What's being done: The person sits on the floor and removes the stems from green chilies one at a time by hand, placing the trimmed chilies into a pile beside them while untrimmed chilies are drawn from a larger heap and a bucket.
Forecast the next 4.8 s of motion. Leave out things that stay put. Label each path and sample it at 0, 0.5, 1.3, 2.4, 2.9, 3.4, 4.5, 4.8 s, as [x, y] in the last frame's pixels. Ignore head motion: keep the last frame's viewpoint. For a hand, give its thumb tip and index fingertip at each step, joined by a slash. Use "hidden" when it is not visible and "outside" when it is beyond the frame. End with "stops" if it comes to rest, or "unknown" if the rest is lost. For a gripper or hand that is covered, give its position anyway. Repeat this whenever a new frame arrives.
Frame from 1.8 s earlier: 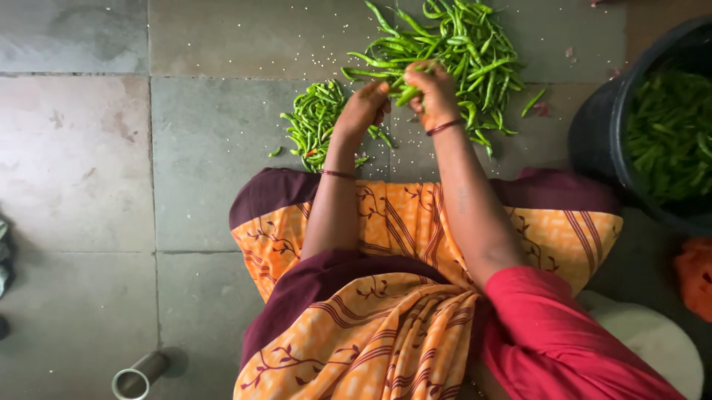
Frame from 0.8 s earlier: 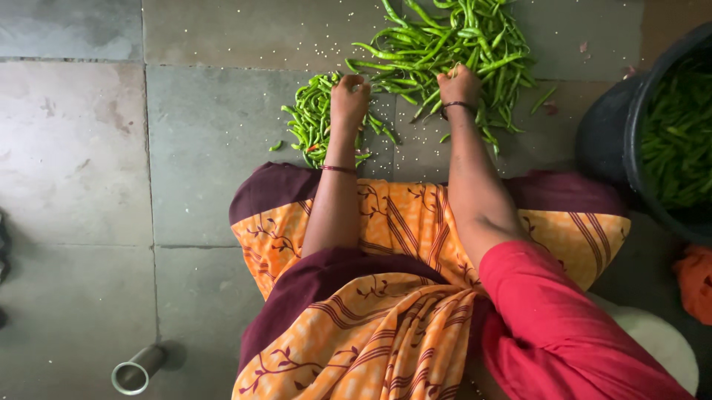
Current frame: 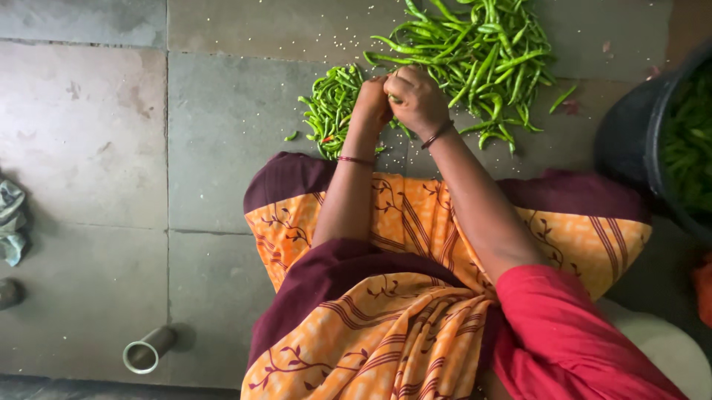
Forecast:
handful of green chilies: [397, 98] [413, 77] [424, 87] [393, 85] hidden hidden hidden hidden
handful of green chilies: hidden hidden hidden hidden hidden hidden [382, 115] [429, 64]
left hand: [391, 77]/[398, 75] [385, 36]/[401, 41] [391, 59]/[393, 56] [375, 59]/[383, 61] [376, 64]/[377, 66] [376, 68]/[379, 69] [369, 54]/[372, 57] [411, 74]/[419, 74]
right hand: [388, 91]/[390, 91] [400, 58]/[402, 48] [408, 71]/[409, 63] [383, 78]/[391, 66] unknown

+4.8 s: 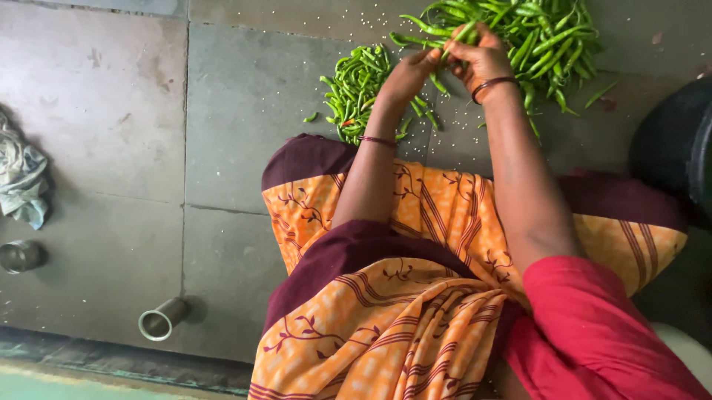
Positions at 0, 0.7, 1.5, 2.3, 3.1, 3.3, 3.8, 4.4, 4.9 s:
handful of green chilies: [461, 40] [451, 56] [478, 58] [447, 68] [472, 43] [461, 52] [433, 46] [440, 58] [472, 71]
left hand: [441, 50]/[449, 52] [396, 44]/[392, 62] [432, 70]/[432, 81] [421, 23]/[434, 38] [423, 40]/[431, 36] [433, 51]/[440, 62] [420, 46]/[420, 49] [385, 49]/[387, 42] [436, 84]/[440, 68]
right hand: [449, 44]/[455, 31] [435, 57]/[448, 50] [469, 46]/[478, 33] [438, 48]/[440, 43] [464, 15]/[460, 14] [457, 30]/[457, 25] [420, 46]/[426, 42] [431, 64]/[440, 51] [462, 85]/[468, 68]

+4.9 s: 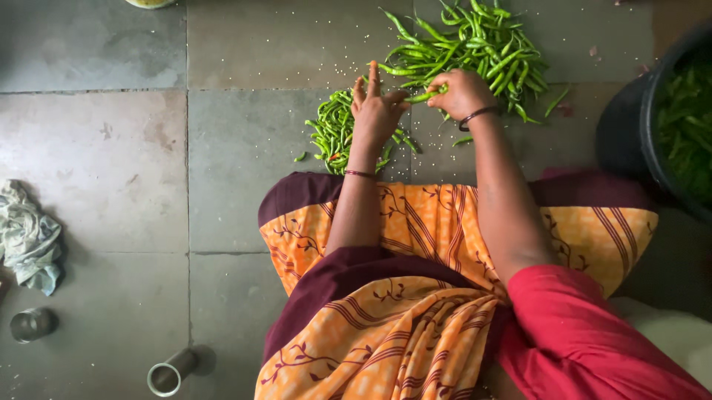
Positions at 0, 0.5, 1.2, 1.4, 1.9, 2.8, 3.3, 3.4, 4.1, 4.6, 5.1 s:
handful of green chilies: [434, 92] [387, 117] hidden hidden hidden hidden hidden hidden hidden hidden hidden
handful of green chilies: hidden hidden hidden hidden [464, 84] [433, 85] [404, 100] [409, 108] [440, 116] [433, 87] [425, 76]
left hand: [405, 107]/[405, 93] [362, 72]/[370, 89] [364, 71]/[365, 73] [369, 75]/[369, 75] [379, 74]/[377, 75] [414, 97]/[418, 106] [389, 66]/[408, 83] [396, 70]/[411, 83] [378, 74]/[381, 76] [406, 88]/[416, 88] [406, 86]/[416, 95]
right hand: [428, 105]/[430, 91] [382, 117]/[392, 113] [696, 65]/[694, 79] [700, 82]/[701, 88] [460, 88]/[470, 74] [431, 79]/[437, 70] [399, 94]/[400, 85] [408, 85]/[409, 84] [441, 124]/[433, 114] [434, 68]/[431, 65] [428, 68]/[429, 65]

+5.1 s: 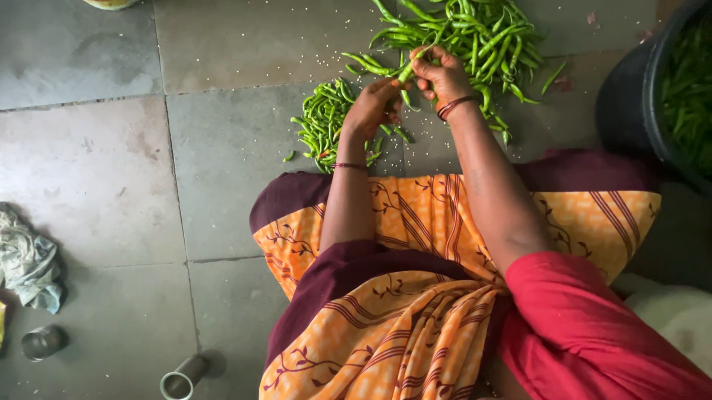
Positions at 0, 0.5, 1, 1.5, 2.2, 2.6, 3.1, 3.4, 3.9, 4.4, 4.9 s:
handful of green chilies: [413, 70] [381, 111] [404, 82] [399, 73] [435, 71] [444, 59] [673, 40] hidden hidden hidden hidden
left hand: [393, 83]/[404, 91] [371, 82]/[381, 90] [406, 97]/[406, 110] [394, 82]/[394, 102] [368, 77]/[371, 71] [380, 88]/[378, 70] [362, 85]/[365, 84] [361, 80]/[363, 81] [357, 83]/[360, 85] [358, 77]/[362, 76] [361, 74]/[363, 75]
right hand: [415, 62]/[416, 57] [383, 100]/[380, 103] [402, 65]/[402, 63] [402, 56]/[390, 54] [434, 69]/[434, 65] [421, 68]/[432, 62] [653, 12]/[667, 23] outside [497, 151]/[494, 148] [448, 81]/[446, 60] [541, 62]/[554, 54]

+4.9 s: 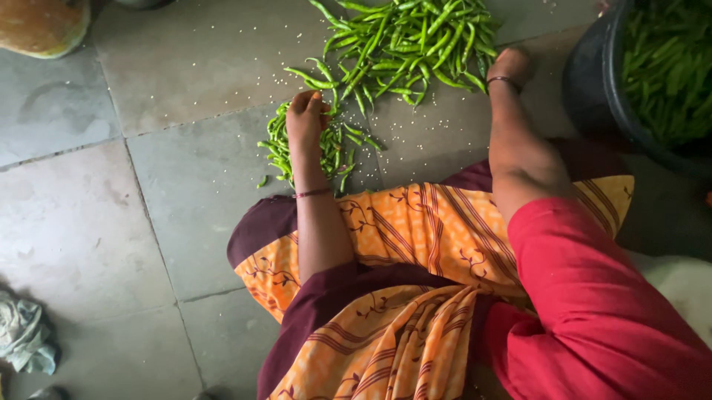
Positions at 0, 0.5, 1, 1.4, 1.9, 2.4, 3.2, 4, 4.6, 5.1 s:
handful of green chilies: hidden [414, 59] [354, 121] [445, 63] [416, 77] [375, 111] [399, 75] [370, 97] [347, 112] [379, 85]
left hand: [317, 93]/[320, 92] [340, 107]/[341, 94] [337, 111]/[341, 113] [318, 101]/[307, 94] [333, 104]/[334, 98] [351, 115]/[361, 124] [334, 86]/[342, 87] [349, 102]/[346, 101] [338, 107]/[339, 108] [321, 99]/[317, 94]
right hand: [501, 52]/[513, 42] [400, 69]/[405, 54] [345, 120]/[346, 120] [430, 42]/[440, 41] [396, 64]/[409, 62] [365, 89]/[365, 94] [392, 47]/[394, 52] [370, 92]/[363, 83] [332, 116]/[336, 114] [365, 83]/[365, 67]

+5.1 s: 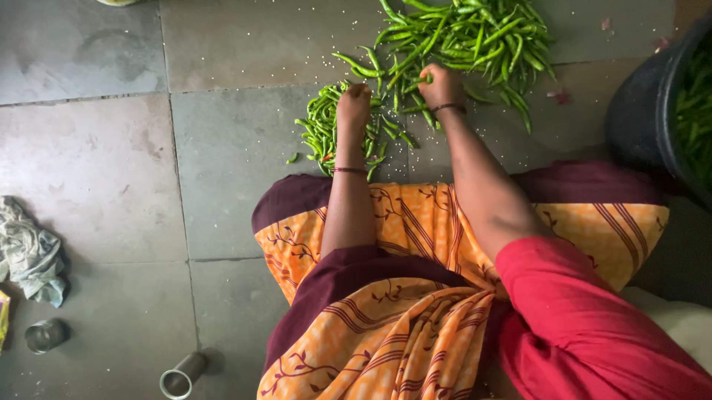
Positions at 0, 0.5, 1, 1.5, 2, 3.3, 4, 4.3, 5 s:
handful of green chilies: [427, 79] [398, 89] [414, 114] [449, 88] [415, 96] [436, 100] [393, 91] [392, 95] hidden
left hand: [370, 83]/[366, 78] [386, 90]/[392, 103] [383, 75]/[407, 99] [374, 73]/[378, 73] [406, 108]/[406, 104] [404, 94]/[403, 96] [377, 94]/[388, 96] [345, 71]/[365, 75] [325, 80]/[330, 80]
right hand: [415, 75]/[417, 59] [385, 91]/[395, 87] [399, 96]/[397, 85] [441, 65]/[444, 58] [422, 96]/[416, 93] [425, 77]/[426, 69] [384, 96]/[385, 90] [376, 101]/[380, 89] unknown

